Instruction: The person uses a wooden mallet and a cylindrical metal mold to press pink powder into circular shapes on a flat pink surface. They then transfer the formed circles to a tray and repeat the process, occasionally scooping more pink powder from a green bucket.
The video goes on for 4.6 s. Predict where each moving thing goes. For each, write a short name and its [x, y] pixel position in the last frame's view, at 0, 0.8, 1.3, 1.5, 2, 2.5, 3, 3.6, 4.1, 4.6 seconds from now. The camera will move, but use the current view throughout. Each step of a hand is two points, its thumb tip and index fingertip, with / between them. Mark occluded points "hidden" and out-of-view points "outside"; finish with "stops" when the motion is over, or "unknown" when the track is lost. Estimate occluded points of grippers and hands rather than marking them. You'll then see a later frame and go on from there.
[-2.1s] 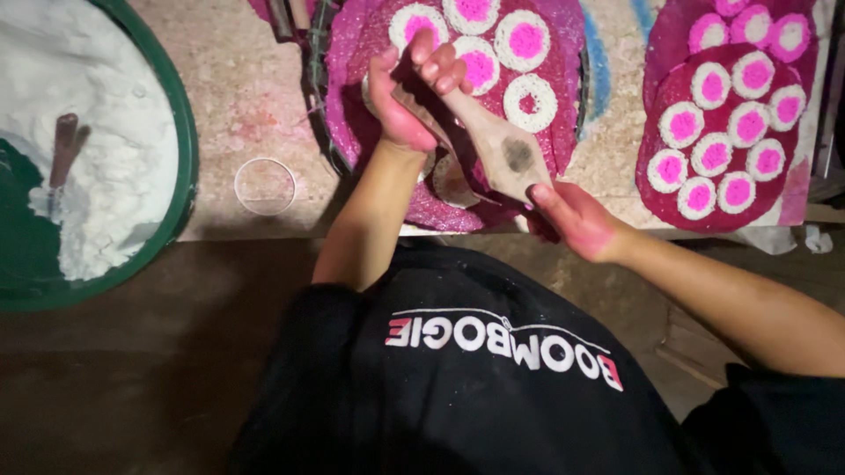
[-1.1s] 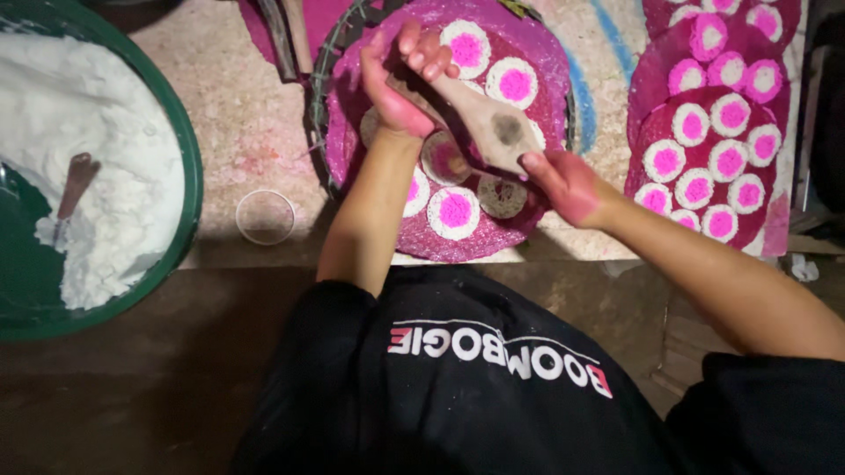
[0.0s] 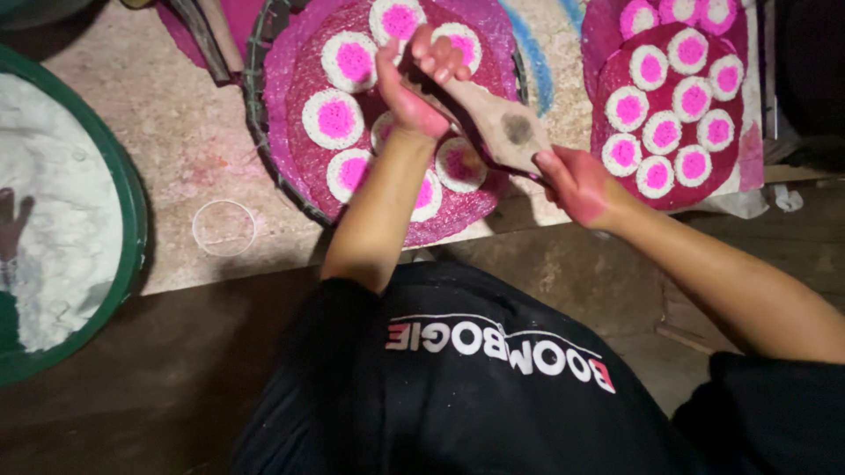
wooden dough press with brass cylinder: [504, 128] [503, 98] outside outside outside outside stops
red mesh mat with pink-and-white cakes: [396, 112] [396, 112] [396, 112] [396, 112] [396, 112] [396, 112] [399, 130] [496, 100] outside outside
left hand: [392, 37]/[416, 57] outside/[418, 22] outside [165, 201]/[188, 175] [277, 214]/[286, 202] [280, 149]/[275, 122] [297, 161]/[273, 134] [343, 57]/[334, 59] outside [212, 185]/[184, 174]
right hand: [541, 157]/[542, 183] [537, 118]/[533, 139] [471, 31]/[446, 21] outside outside [523, 99]/[524, 88] [492, 87]/[505, 86] [564, 20]/[573, 13] outside outside

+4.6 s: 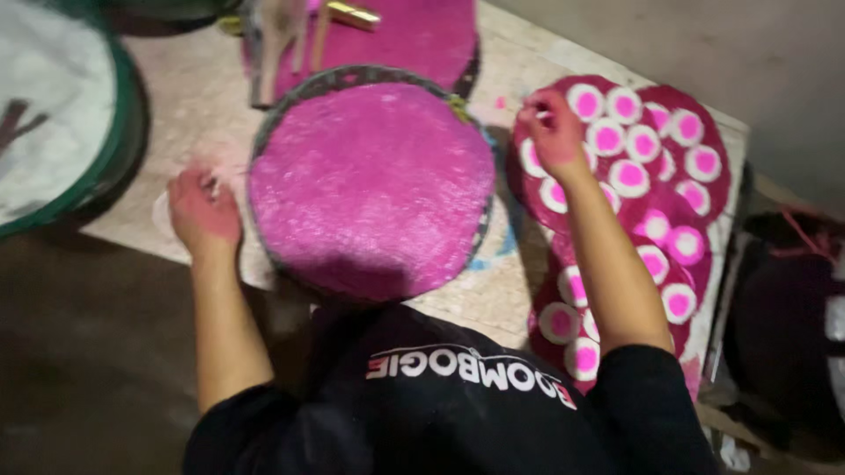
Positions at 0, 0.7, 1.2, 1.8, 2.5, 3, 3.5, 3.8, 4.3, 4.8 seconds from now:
wooden dough press with brass cylinder: [314, 16] [330, 17] [391, 82] [298, 171] [298, 156] [318, 170] [424, 171] [449, 190] [462, 193] [457, 198]
white ring mold: [169, 215] [245, 212] [328, 204] [276, 199] [276, 199] [276, 199] [276, 199] [276, 199] [276, 199] [299, 208]
red mesh mat with pink-and-white cakes: [601, 152] [494, 126] stops
left hand: [227, 187]/[210, 171] [230, 220]/[220, 217] [326, 195]/[314, 182] [222, 116]/[241, 132] [231, 109]/[244, 127] [256, 124]/[267, 138] [277, 227]/[289, 205] [283, 233]/[294, 214] [290, 224]/[302, 202] [324, 245]/[304, 170]
right hand: [525, 114]/[531, 104] [323, 47]/[341, 41] [442, 104]/[414, 118] [352, 181]/[385, 220] [337, 163]/[368, 180] [365, 175]/[385, 205] [471, 204]/[456, 230] [488, 232]/[466, 240] [500, 239]/[473, 248] [494, 246]/[470, 252]

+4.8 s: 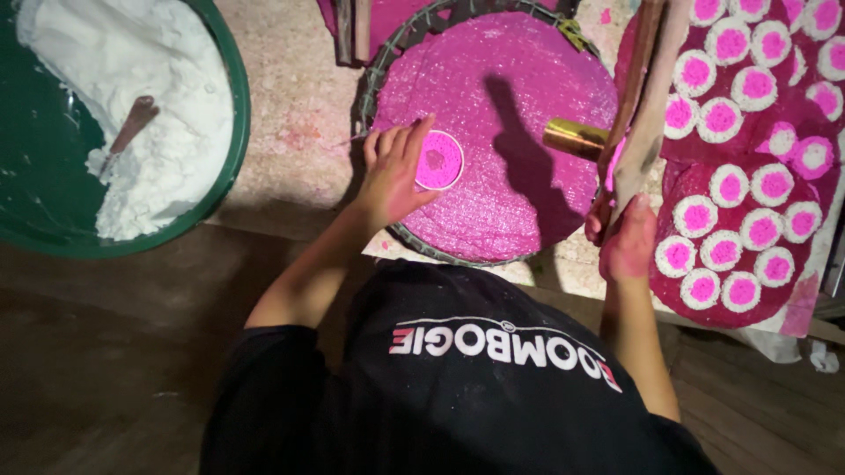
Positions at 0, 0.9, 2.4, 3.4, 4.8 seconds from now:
wooden dough press with brass cylinder: [626, 145] [488, 250] [275, 194] [100, 27] outside
white ring mold: [436, 160] [461, 84] stops
pink dough disc: [437, 160] [437, 160] [397, 128] outside hidden
left hand: [438, 196]/[426, 114] [505, 308]/[529, 277] [300, 225]/[307, 207] [144, 26]/outside [7, 56]/outside
right hand: [649, 196]/[606, 200] [550, 312]/[572, 259] [397, 150]/[405, 90] [145, 68]/[28, 30] outside

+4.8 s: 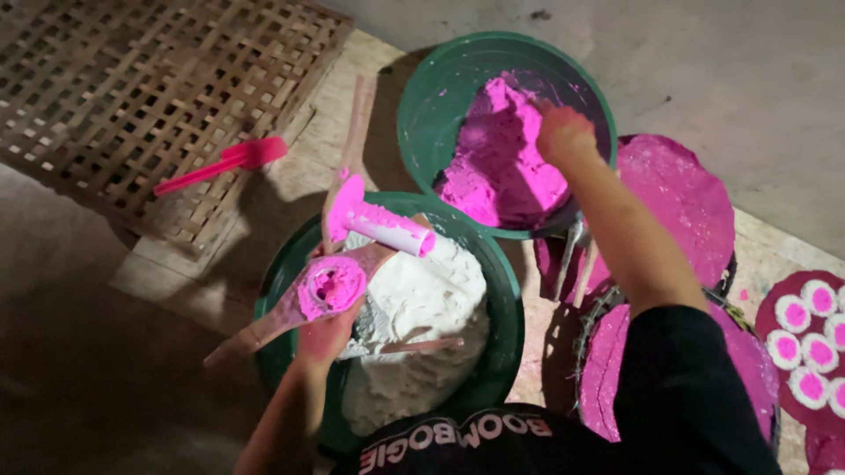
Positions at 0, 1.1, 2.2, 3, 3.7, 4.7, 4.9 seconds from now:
wooden dough press with brass cylinder: [335, 270] [325, 243] [425, 288] [447, 285] [444, 286] [390, 222] [374, 213]
long wooden spatula: [552, 100] [560, 195] [645, 362] [640, 382] [640, 385] [490, 324] [518, 307]
left hand: [363, 285]/[344, 258] [353, 257]/[315, 223] [438, 299]/[430, 267] [457, 299]/[454, 258] [458, 272]/[455, 235] [405, 201]/[353, 149] [380, 221]/[335, 163]
right hand: [549, 129]/[545, 111] [566, 197]/[553, 186] [621, 346]/[571, 314] [544, 350]/[507, 313] [523, 346]/[486, 313] [488, 321]/[472, 282] [509, 313]/[492, 275]

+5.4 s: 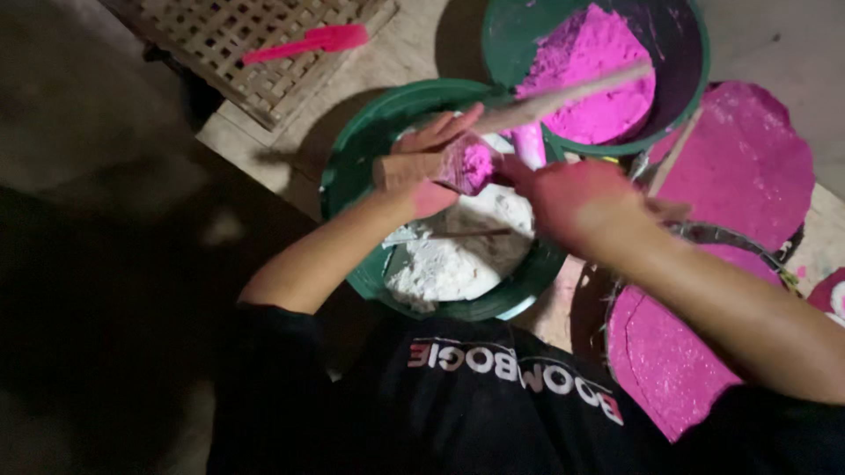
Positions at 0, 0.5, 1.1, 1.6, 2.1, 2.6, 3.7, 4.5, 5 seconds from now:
wooden dough press with brass cylinder: [473, 156] [432, 157] [413, 122] [440, 113] [431, 92] [410, 129] [413, 45] [570, 274] [641, 321]
long wooden spatula: [581, 191] [601, 189] [596, 188] [531, 167] [516, 190] [644, 109] [555, 126] [746, 97] hidden
left hand: [476, 170]/[477, 116] [440, 181]/[438, 135] [434, 143]/[440, 113] [452, 108]/[455, 47] [461, 121]/[416, 47] [404, 186]/[428, 160] [444, 99]/[443, 100] [558, 276]/[566, 262] [593, 315]/[599, 321]
right hand: [533, 198]/[510, 175] [594, 224]/[558, 175] [559, 215]/[543, 172] [529, 190]/[521, 155] [515, 209]/[510, 173] [635, 121]/[616, 77] [550, 144]/[548, 110] [659, 333]/[695, 300] [707, 396]/[762, 300]

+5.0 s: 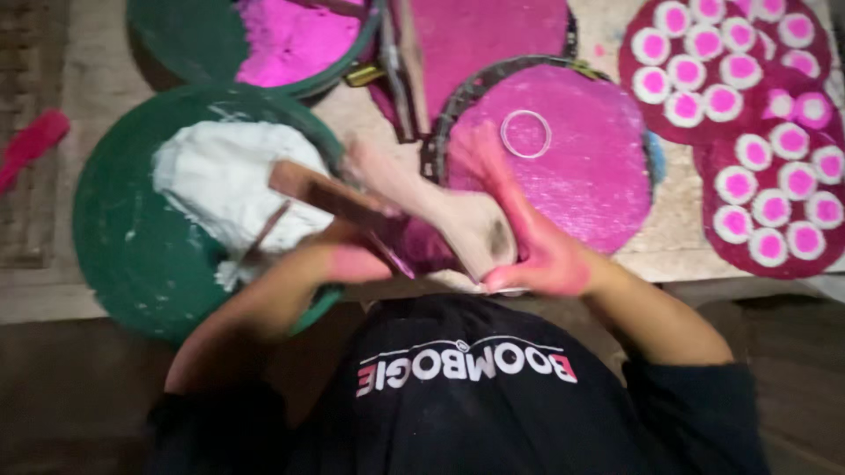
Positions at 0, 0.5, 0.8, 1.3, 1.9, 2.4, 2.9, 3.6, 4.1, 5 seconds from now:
wooden dough press with brass cylinder: [442, 231] [728, 175] [730, 206] [567, 198] [580, 168] [517, 169] [534, 161] [607, 167] [701, 196] [700, 202]
white ring mold: [526, 133] [495, 127] [480, 141] [499, 184] [499, 184] [499, 184] [499, 184] [499, 184] [503, 196] [494, 150]
left hand: [420, 242]/[436, 239] [480, 126]/[461, 105] [477, 131]/[464, 125] [449, 152]/[474, 118] [463, 121]/[476, 91] [411, 107]/[424, 112] [435, 105]/[446, 108] [479, 120]/[503, 99] [502, 231]/[496, 159] [431, 168]/[424, 140]
right hand: [497, 282]/[498, 157] [676, 270]/[688, 209] [686, 281]/[692, 222] [640, 247]/[572, 251] [631, 183]/[604, 216] [562, 179]/[565, 217] [571, 175]/[571, 200] [653, 181]/[631, 216] [760, 253]/[664, 240] [747, 264]/[662, 239]

